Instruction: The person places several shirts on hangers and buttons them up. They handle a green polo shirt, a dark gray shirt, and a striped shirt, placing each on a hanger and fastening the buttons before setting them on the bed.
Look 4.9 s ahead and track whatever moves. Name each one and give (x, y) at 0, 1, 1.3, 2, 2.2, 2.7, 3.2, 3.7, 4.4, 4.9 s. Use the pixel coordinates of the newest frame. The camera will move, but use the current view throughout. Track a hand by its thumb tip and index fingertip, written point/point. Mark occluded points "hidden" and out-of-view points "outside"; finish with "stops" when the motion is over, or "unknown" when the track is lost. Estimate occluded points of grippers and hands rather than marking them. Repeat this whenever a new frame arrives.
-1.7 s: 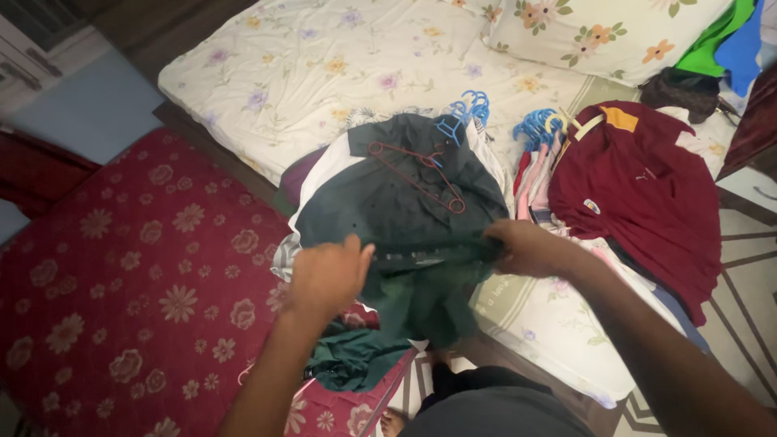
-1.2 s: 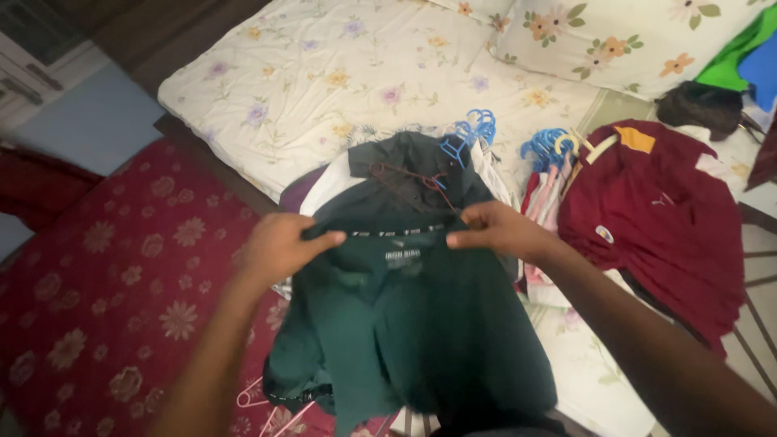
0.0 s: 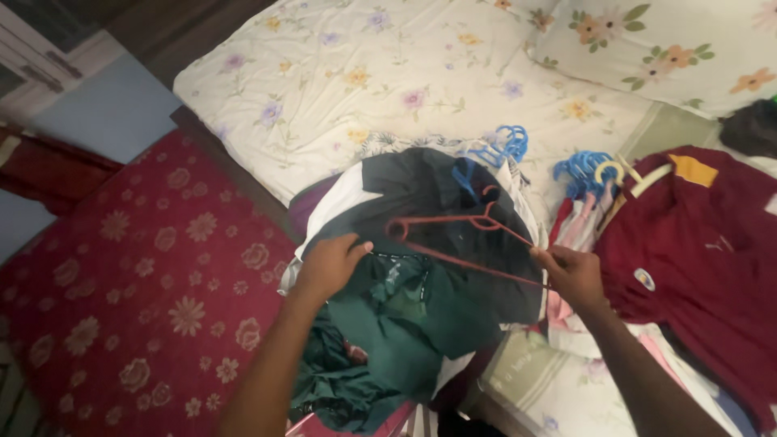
green polo shirt: (395, 318) (372, 381) (349, 398) outside outside outside outside outside outside outside
red hanger: (476, 243) (468, 256) (477, 323) outside outside outside outside outside outside outside
left hand: (370, 244)/(354, 245) (345, 303)/(336, 307) (339, 307)/(321, 331) outside/(306, 426) outside outside outside unknown
right hand: (537, 252)/(544, 265) (550, 267)/(554, 283) (566, 339)/(579, 349) outside outside outside outside outside outside outside

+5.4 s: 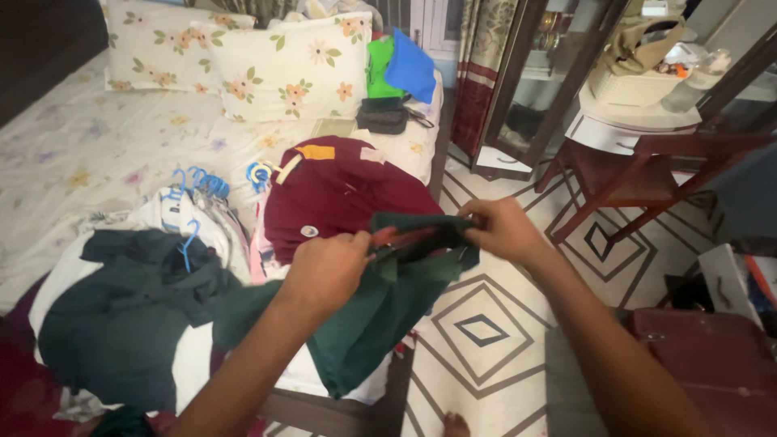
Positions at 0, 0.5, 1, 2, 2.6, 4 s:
green polo shirt: (370, 303) (457, 284) (469, 236) (422, 167) (501, 135) (340, 195)
red hanger: (395, 243) (436, 229) (457, 156) (409, 102) (477, 130) (279, 163)
left hand: (370, 259)/(359, 250) (442, 237)/(427, 233) (422, 186)/(409, 168) (383, 113)/(352, 127) (479, 191)/(463, 190) (317, 204)/(311, 203)
right hand: (468, 233)/(461, 223) (516, 244)/(507, 205) (539, 131)/(544, 126) (456, 81)/(458, 78) (499, 73)/(502, 71) (319, 180)/(327, 179)

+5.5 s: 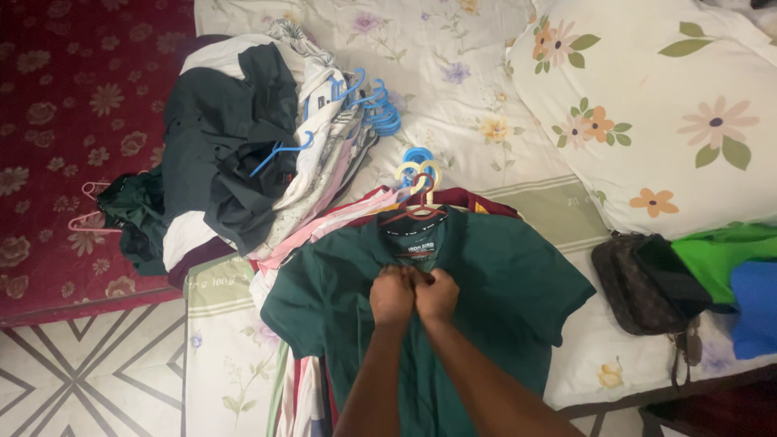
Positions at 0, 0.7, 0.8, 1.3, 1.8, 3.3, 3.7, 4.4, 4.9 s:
left hand: (404, 270)/(400, 274) (410, 274)/(408, 274) (413, 275)/(411, 274) (415, 280)/(414, 276) (418, 278)/(413, 276) (416, 275)/(406, 279) (417, 275)/(407, 275) (418, 279)/(410, 278) (414, 282)/(396, 278)
right hand: (414, 269)/(425, 279) (424, 282)/(425, 278) (425, 282)/(426, 279) (426, 282)/(430, 279) (429, 277)/(428, 274) (422, 287)/(426, 281) (423, 286)/(426, 280) stops

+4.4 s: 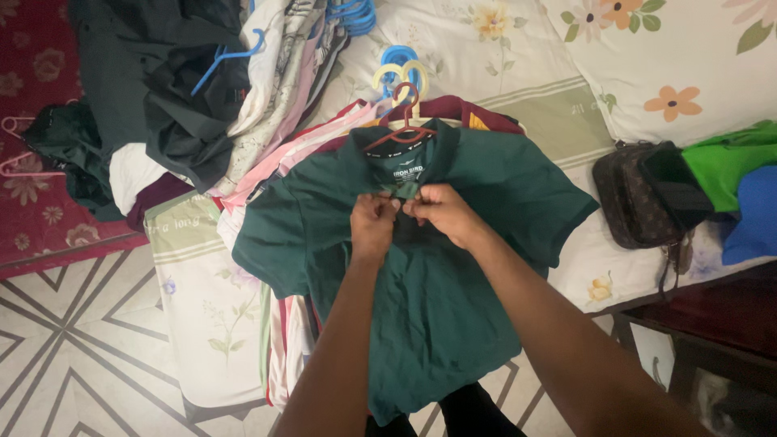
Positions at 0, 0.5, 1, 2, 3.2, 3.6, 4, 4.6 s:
green polo shirt: (415, 261) (417, 261) (419, 268) (409, 268) (369, 224) stops
left hand: (398, 201)/(390, 200) (394, 205)/(375, 201) (399, 208)/(387, 199) (342, 370)/(327, 315) outside outside outside outside
right hand: (410, 210)/(408, 208) (409, 210)/(408, 205) (414, 211)/(415, 211) (490, 246)/(495, 197) (218, 414)/(205, 391) outside outside outside

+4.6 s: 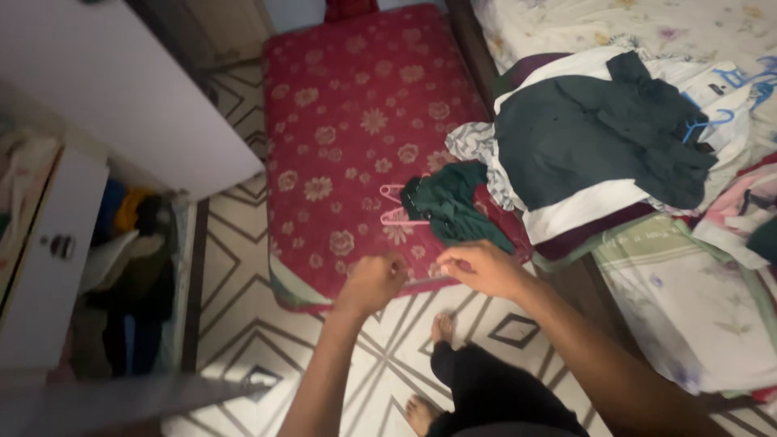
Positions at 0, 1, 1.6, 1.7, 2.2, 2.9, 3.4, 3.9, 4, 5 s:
dark gray button-up shirt: (595, 136) (595, 136) (595, 136) (595, 136) (595, 136) (595, 136) (595, 136) (595, 149) (599, 148) (694, 94)
blue hanger: (702, 125) (702, 125) (702, 125) (702, 125) (702, 125) (702, 125) (702, 125) (702, 125) (702, 125) outside
crumpled dark green shirt: (452, 204) (452, 204) (450, 193) (448, 190) (499, 183) (644, 299) outside outside stops
pink hanger: (392, 192) (392, 192) (396, 184) (388, 175) (364, 140) (576, 234) (776, 313) outside stops
left hand: (407, 272)/(402, 267) (395, 215)/(396, 213) (386, 205)/(385, 192) (376, 190)/(379, 184) (330, 154)/(329, 154) (509, 237)/(513, 240) (715, 295)/(712, 298) (654, 138)/(656, 141) (657, 133)/(658, 135) outside
right hand: (444, 270)/(440, 262) (422, 215)/(418, 208) (427, 182)/(443, 172) (441, 172)/(459, 161) (527, 185)/(530, 187) (725, 334)/(700, 324) outside (686, 231)/(689, 233) (685, 211)/(687, 213) outside

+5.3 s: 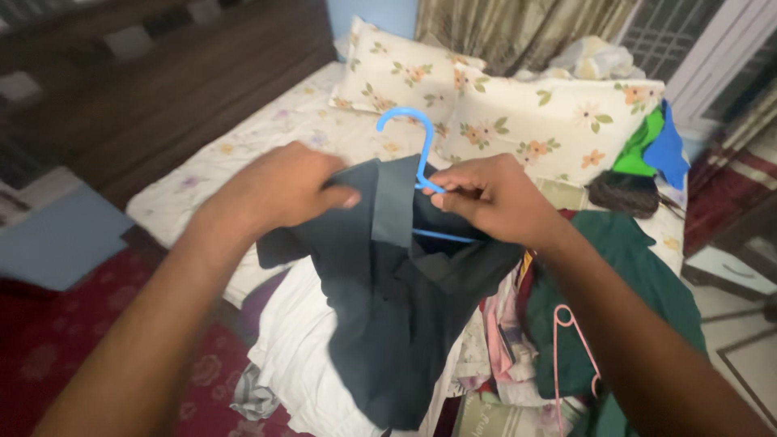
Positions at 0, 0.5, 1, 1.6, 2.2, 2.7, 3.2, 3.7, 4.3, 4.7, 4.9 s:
dark gray button-up shirt: (388, 279) (395, 289) (426, 347) (385, 343) (295, 416) outside (364, 323) (376, 321) (364, 322) stops
blue hanger: (422, 192) (476, 199) (498, 222) (387, 214) (233, 399) (215, 367) (400, 242) (412, 250) (410, 257) stops
crumpled dark green shirt: (613, 415) (613, 415) (613, 415) (613, 415) (613, 415) (613, 415) (613, 415) (613, 415) (613, 415) outside outside
pink hanger: (575, 364) (575, 364) (575, 364) (575, 364) (575, 364) (575, 364) (575, 364) (575, 364) (575, 364) (581, 412) (572, 428)
left hand: (346, 197)/(329, 190) (322, 178)/(328, 185) (358, 239)/(331, 234) (280, 270)/(254, 273) outside (75, 355)/(94, 356) (345, 238)/(339, 233) (368, 244)/(366, 237) (544, 380)/(542, 375) (563, 409)/(537, 401) (541, 416)/(543, 415)
right hand: (440, 202)/(431, 185) (504, 227)/(497, 216) (558, 219)/(560, 198) (462, 234)/(469, 221) outside outside (423, 274)/(435, 278) (442, 279)/(454, 269) outside outside outside

